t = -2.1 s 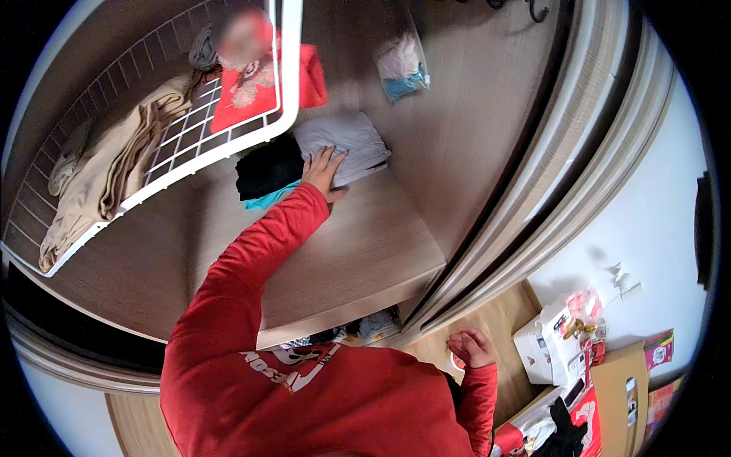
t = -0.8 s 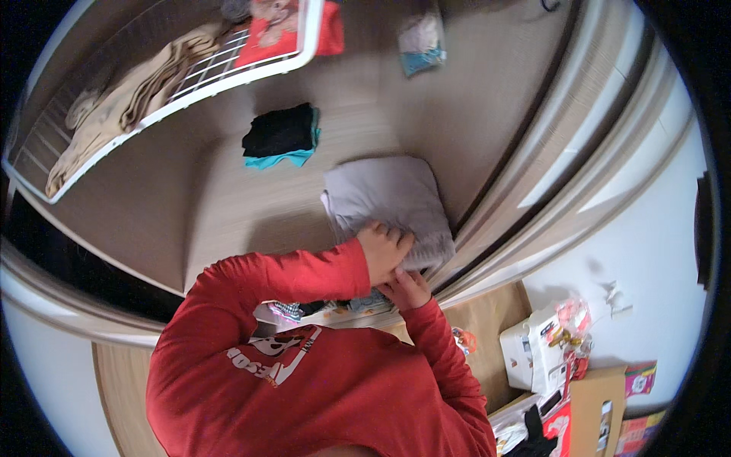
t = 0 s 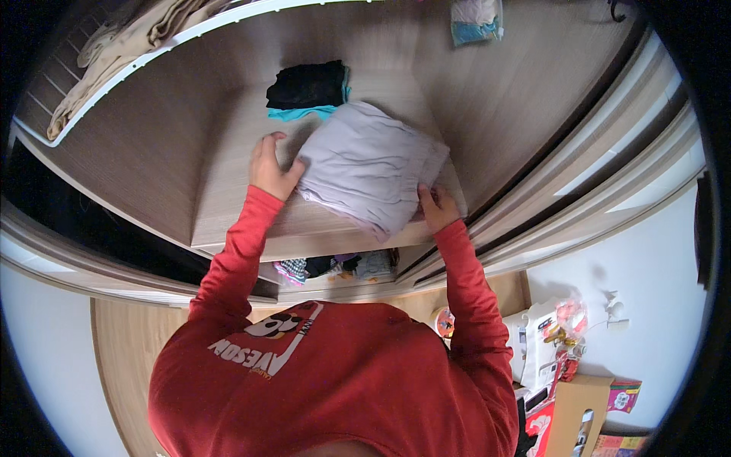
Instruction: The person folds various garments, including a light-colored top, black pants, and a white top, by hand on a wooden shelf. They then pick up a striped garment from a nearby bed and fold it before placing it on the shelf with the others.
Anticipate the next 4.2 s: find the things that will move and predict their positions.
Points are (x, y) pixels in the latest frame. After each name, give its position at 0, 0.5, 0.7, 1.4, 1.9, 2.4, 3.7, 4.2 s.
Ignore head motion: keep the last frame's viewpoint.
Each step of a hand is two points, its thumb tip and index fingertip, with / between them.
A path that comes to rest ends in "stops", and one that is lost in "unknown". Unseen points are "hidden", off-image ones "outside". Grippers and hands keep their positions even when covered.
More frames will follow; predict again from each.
light gray pants: (370, 167) (370, 162) (374, 160) (331, 143) (319, 166) (314, 169) (142, 293) (201, 289)
black pants: hidden hidden hidden (376, 214) hidden hidden (275, 165) (238, 163)
folded lavender and pink clothes: (360, 223) (317, 193) (322, 193) (358, 232) (358, 232) (358, 232) (264, 206) (232, 209)
left hand: (304, 155)/(292, 141) (398, 199)/(401, 169) (405, 189)/(409, 165) (200, 83)/(220, 76) (203, 134)/(218, 125) (221, 126)/(240, 113) (120, 295)/(124, 267) (204, 298)/(201, 252)
right hand: (419, 192)/(425, 184) (437, 201)/(435, 192) (431, 200)/(428, 191) (428, 159)/(434, 154) (425, 158)/(436, 137) (399, 122)/(398, 120) (308, 165)/(331, 133) (226, 274)/(205, 257)

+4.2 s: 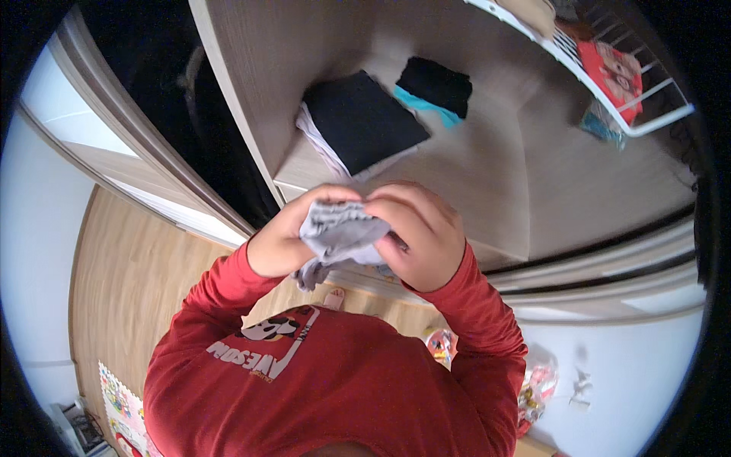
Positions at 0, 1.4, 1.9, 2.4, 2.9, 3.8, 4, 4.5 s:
light gray pants: (342, 236) (549, 326) (569, 345) (535, 234) (479, 239) (474, 209) stops
left hand: (339, 248)/(357, 198) (427, 328)/(443, 314) (457, 311)/(472, 318) (541, 74)/(528, 52) (448, 308)/(488, 299) (470, 211)/(470, 218) (471, 202)/(471, 214) (470, 218)/(463, 198)
right hand: (378, 233)/(378, 208) (640, 335)/(617, 308) (665, 328)/(661, 316) (550, 347)/(546, 326) (483, 323)/(483, 305) (500, 260)/(502, 256) (500, 261)/(491, 255) (482, 258)/(474, 251)

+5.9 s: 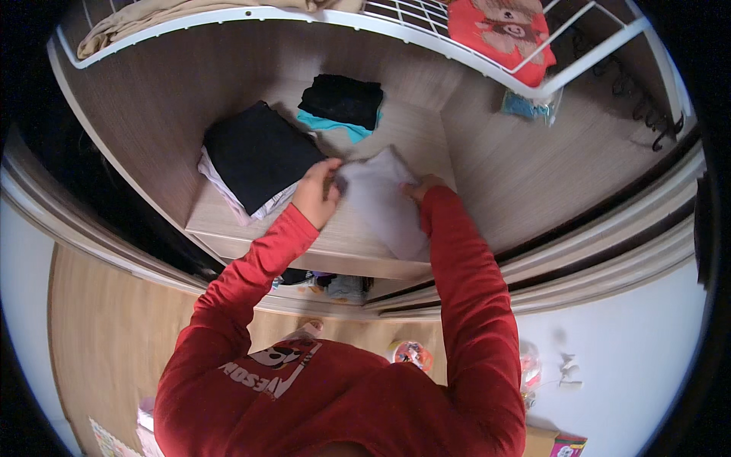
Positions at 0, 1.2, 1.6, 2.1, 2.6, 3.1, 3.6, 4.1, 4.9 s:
light gray pants: (383, 197) (442, 134) (441, 134) (426, 131) stops
black pants: (260, 154) (260, 154) (260, 154) (260, 154) (260, 154) (262, 146) (276, 152) (350, 221) (361, 214)
folded black and turquoise clothes: (342, 105) (342, 105) (342, 105) (344, 103) (364, 104) (359, 108) stops
left hand: (333, 188)/(341, 162) (445, 128)/(440, 103) (438, 111)/(431, 96) (324, 129)/(328, 93) (345, 124)/(349, 96) (289, 193)/(285, 164) (337, 163)/(324, 165) (292, 237)/(297, 224) (324, 219)/(314, 203)
right hand: (400, 186)/(422, 181) (424, 393)/(424, 387) (418, 394)/(418, 388) (422, 387)/(421, 381) (408, 394)/(406, 385) (408, 384)/(406, 375) (393, 338)/(388, 320) (369, 217)/(377, 203) (343, 211)/(358, 187)

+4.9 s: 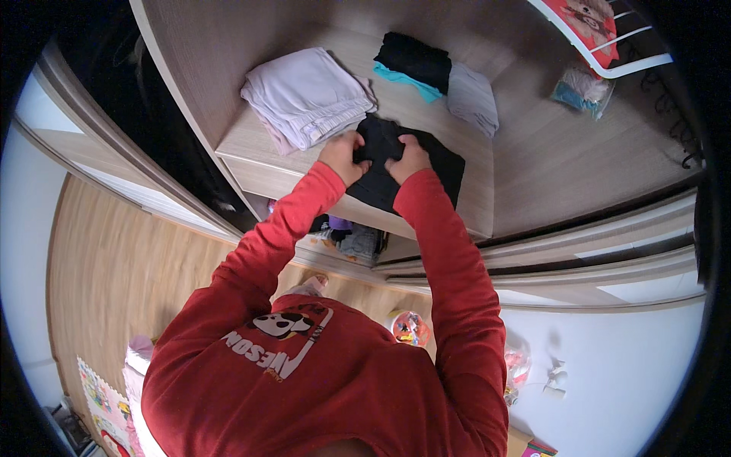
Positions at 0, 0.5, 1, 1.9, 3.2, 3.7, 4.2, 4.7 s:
black pants: (402, 166) (397, 167) (407, 173) (399, 153) (384, 167) stops
left hand: (366, 161)/(359, 144) (376, 157)/(366, 144) (396, 177)/(403, 165) (334, 67)/(329, 52) (332, 110)/(335, 103) (335, 99)/(331, 91) (350, 135)/(362, 123) (341, 78)/(340, 81)
right hand: (385, 158)/(402, 139) (407, 131)/(409, 140) (411, 155)/(426, 157) (506, 208)/(498, 203) (462, 236)/(460, 229) stops

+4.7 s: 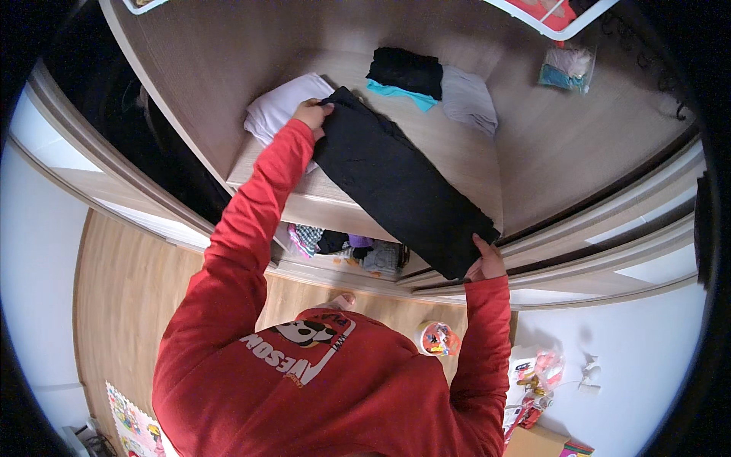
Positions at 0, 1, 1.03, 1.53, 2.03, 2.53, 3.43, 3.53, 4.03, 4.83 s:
black pants: (397, 183) (397, 181) (396, 181) (380, 164) (371, 158) (367, 158) (364, 153) (367, 154) (368, 155) (355, 149)
left hand: (335, 100)/(336, 103) (465, 254)/(472, 230) (465, 249)/(471, 222) (423, 224)/(429, 202) (395, 196)/(399, 185) (402, 205)/(401, 189) (374, 164)/(370, 156) (368, 166)/(366, 157) (369, 174)/(348, 143) (373, 216)/(384, 179)
right hand: (475, 239)/(472, 232) (476, 240)/(473, 236) (475, 240)/(472, 236) (454, 193)/(450, 188) (446, 186)/(443, 176) (440, 183)/(432, 159) (447, 200)/(435, 183) (443, 204)/(431, 186) (413, 206)/(396, 192) (414, 174)/(399, 155)

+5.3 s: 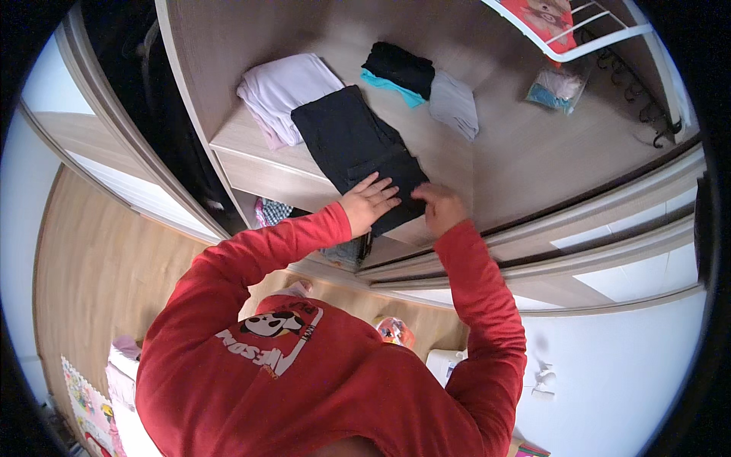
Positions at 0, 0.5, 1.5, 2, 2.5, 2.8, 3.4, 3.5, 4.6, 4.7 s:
black pants: (360, 154) (381, 175) (371, 161) (382, 184) (420, 203) (409, 279) (427, 197) (441, 156) (457, 98) (452, 98)
left hand: (372, 219)/(398, 199) (407, 229)/(417, 204) (334, 156)/(331, 144) (364, 168)/(362, 153) (409, 184)/(425, 166) (386, 177)/(392, 181) (408, 160)/(427, 173) (426, 121)/(441, 135) (453, 77)/(454, 83) (447, 74)/(445, 75)
right hand: (425, 202)/(411, 189) (440, 159)/(429, 156) (390, 145)/(400, 138) (400, 155)/(394, 125) (435, 223)/(448, 206) (438, 282)/(430, 243) (463, 240)/(464, 216) (473, 253)/(472, 231) (431, 369)/(435, 364) (433, 367)/(437, 361)

